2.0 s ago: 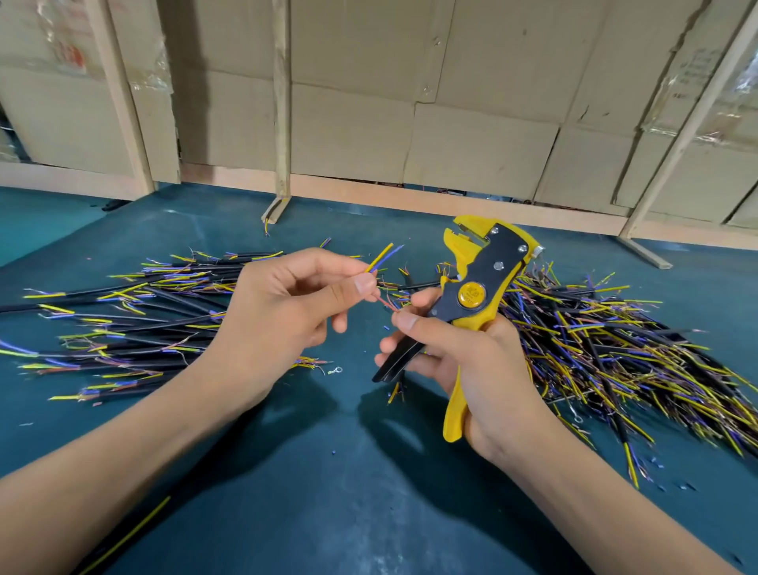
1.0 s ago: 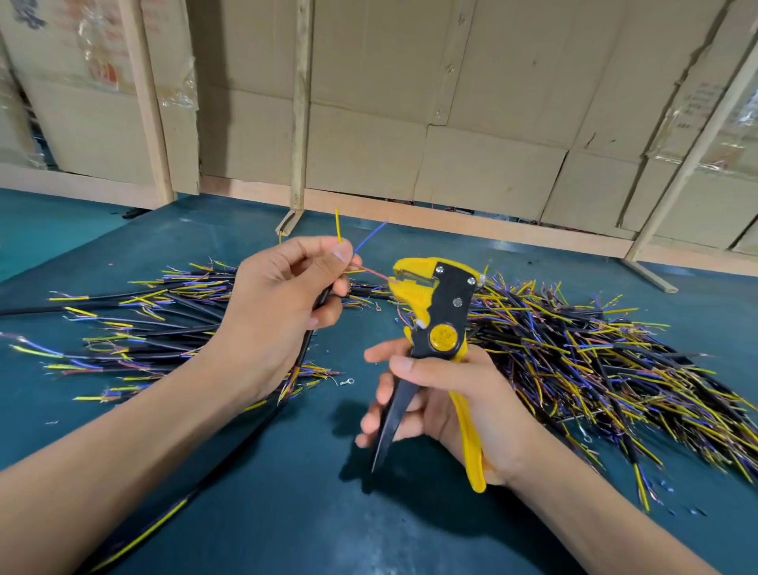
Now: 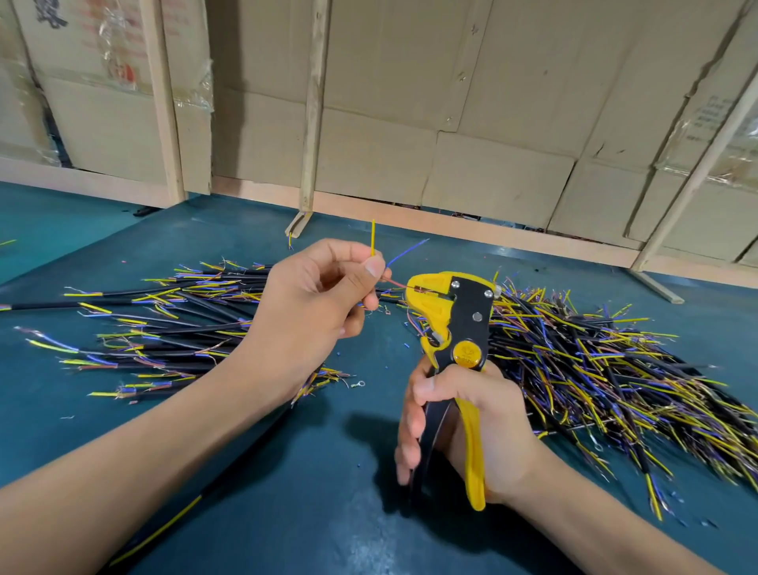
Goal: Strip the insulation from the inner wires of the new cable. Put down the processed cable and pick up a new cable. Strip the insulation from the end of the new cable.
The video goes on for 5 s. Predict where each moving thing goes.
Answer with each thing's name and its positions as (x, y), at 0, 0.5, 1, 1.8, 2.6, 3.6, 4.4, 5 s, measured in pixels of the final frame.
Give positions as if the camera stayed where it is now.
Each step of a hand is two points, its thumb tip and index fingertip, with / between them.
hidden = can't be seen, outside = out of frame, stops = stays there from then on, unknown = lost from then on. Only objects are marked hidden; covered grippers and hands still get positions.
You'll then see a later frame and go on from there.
yellow and black wire stripper: (465, 353) (459, 348) (460, 354) (454, 346) (488, 332) (489, 328) (467, 354) (457, 355)
short black three-wire cable: (338, 322) (333, 280) (339, 284) hidden hidden hidden hidden hidden
short black three-wire cable: (249, 451) (249, 451) (249, 451) (249, 451) (404, 270) (355, 255) (350, 246) (307, 249)
left hand: (371, 259)/(375, 266) (350, 265)/(354, 261) (357, 272)/(359, 272) (380, 298)/(330, 305) (391, 240)/(392, 238) (389, 301)/(389, 314) (386, 294)/(370, 315) (374, 259)/(376, 265)
right hand: (416, 389)/(423, 403) (411, 382)/(394, 386) (414, 388)/(419, 410) (401, 372)/(389, 381) (417, 350)/(412, 340) (434, 332)/(414, 354) (413, 393)/(415, 407) (401, 375)/(382, 389)

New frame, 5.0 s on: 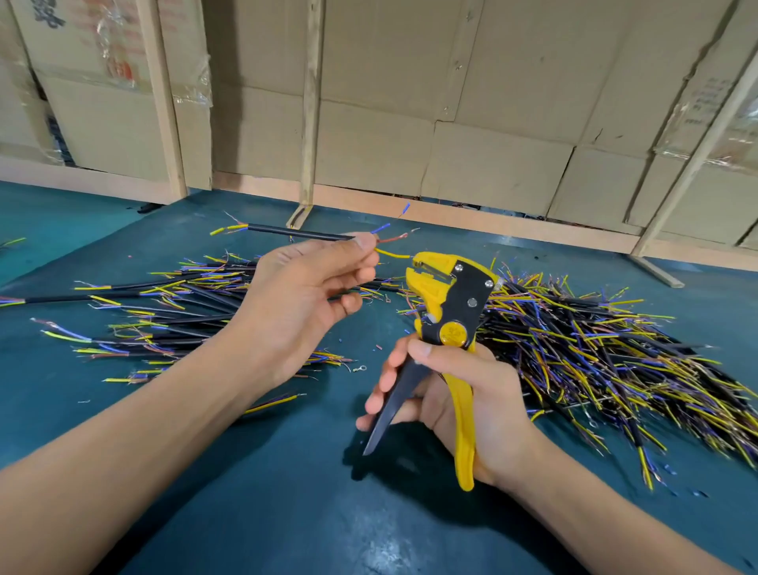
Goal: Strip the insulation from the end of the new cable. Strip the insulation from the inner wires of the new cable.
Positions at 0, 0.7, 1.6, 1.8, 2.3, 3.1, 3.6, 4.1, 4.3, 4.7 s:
yellow and black wire stripper: (452, 334) (460, 342) (446, 330) (455, 328) (457, 329) (499, 302) (497, 299) (510, 295) (514, 298) (474, 321)
short black three-wire cable: hidden hidden hidden hidden hidden (379, 230) (357, 235) (370, 247) (366, 247) (318, 225)
left hand: (371, 244)/(373, 251) (390, 254)/(391, 268) (308, 338)/(296, 324) (312, 323)/(329, 323) (321, 306)/(325, 293) (348, 191)/(351, 191) (352, 214)/(355, 216) (418, 302)/(428, 298) (418, 293)/(427, 303) (393, 242)/(400, 259)
right hand: (399, 354)/(381, 369) (407, 365)/(411, 389) (395, 344)/(382, 364) (408, 337)/(392, 358) (408, 336)/(393, 355) (444, 301)/(426, 311) (436, 315)/(430, 315) (455, 294)/(451, 300) (455, 291)/(451, 303) (420, 329)/(404, 346)

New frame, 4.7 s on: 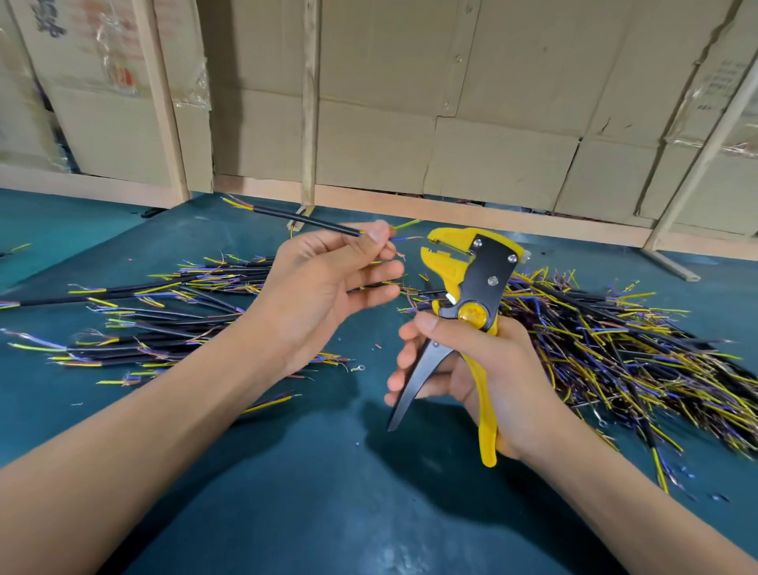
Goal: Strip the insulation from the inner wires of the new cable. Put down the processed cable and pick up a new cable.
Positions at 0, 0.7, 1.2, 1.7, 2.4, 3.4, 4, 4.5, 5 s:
yellow and black wire stripper: (471, 315) (466, 323) (473, 316) (467, 327) (469, 324) (476, 333) (443, 326) (447, 327) (480, 310)
short black three-wire cable: (308, 221) (322, 217) (306, 218) (309, 215) (297, 226) (303, 225) (400, 121) hidden hidden
left hand: (386, 235)/(394, 253) (404, 239)/(403, 268) (382, 215)/(386, 250) (389, 215)/(397, 246) (402, 226)/(396, 236) (403, 229)/(402, 242) (421, 170)/(376, 206) (311, 332)/(290, 312) (367, 269)/(361, 263)
right hand: (415, 325)/(399, 344) (408, 343)/(411, 367) (425, 325)/(414, 353) (419, 332)/(408, 347) (420, 326)/(411, 343) (421, 348)/(418, 365) (391, 331)/(386, 358) (397, 329)/(394, 357) (426, 313)/(409, 329)

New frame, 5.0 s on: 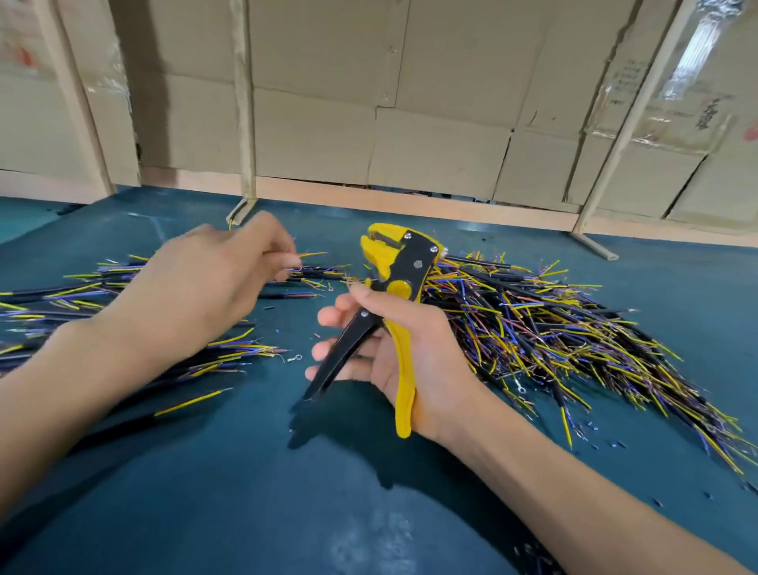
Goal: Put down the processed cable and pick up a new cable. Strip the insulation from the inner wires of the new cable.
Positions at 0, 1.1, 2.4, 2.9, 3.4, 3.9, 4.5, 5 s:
yellow and black wire stripper: (398, 292) (449, 272) (405, 290) (378, 310) (381, 312) (388, 314) (380, 308) (376, 313)
short black three-wire cable: hidden (290, 306) (274, 255) (262, 276) (276, 262) (277, 260) (280, 246) (289, 249)
left hand: (289, 257)/(284, 252) (327, 299)/(335, 293) (301, 227)/(309, 231) (278, 209)/(291, 207) (316, 234)/(320, 231) (312, 232)/(317, 227) (275, 239)/(293, 226) (273, 245)/(306, 231)
right hand: (346, 297)/(331, 314) (377, 274)/(390, 268) (347, 288)/(342, 306) (318, 314)/(314, 340) (316, 324)/(322, 349) (326, 333)/(340, 356) (319, 318)/(317, 343) (320, 320)/(316, 345)

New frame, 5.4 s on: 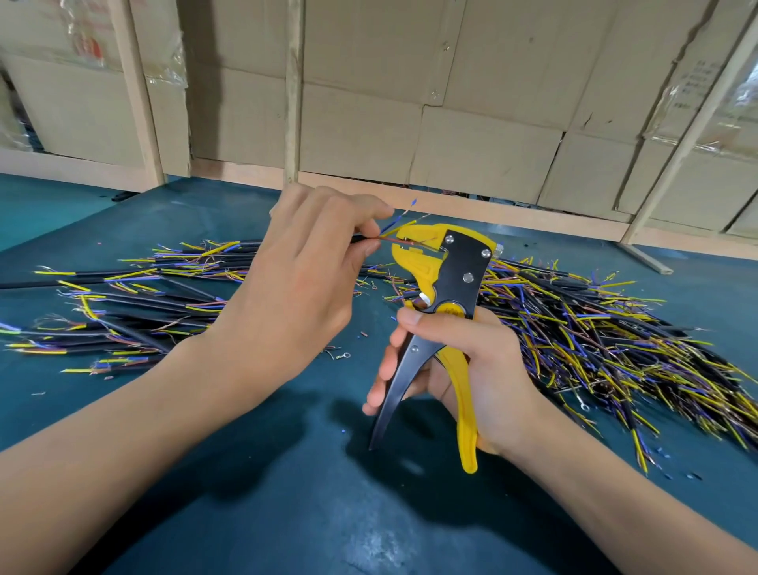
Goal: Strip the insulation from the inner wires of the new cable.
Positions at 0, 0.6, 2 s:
yellow and black wire stripper: (450, 315) (453, 317) (384, 359)
short black three-wire cable: (353, 239) (353, 240) (369, 307)
left hand: (355, 238)/(367, 213) (350, 241)/(370, 211) (395, 308)/(383, 316)
right hand: (389, 322)/(389, 352) (395, 329)/(398, 358) (380, 348)/(406, 375)

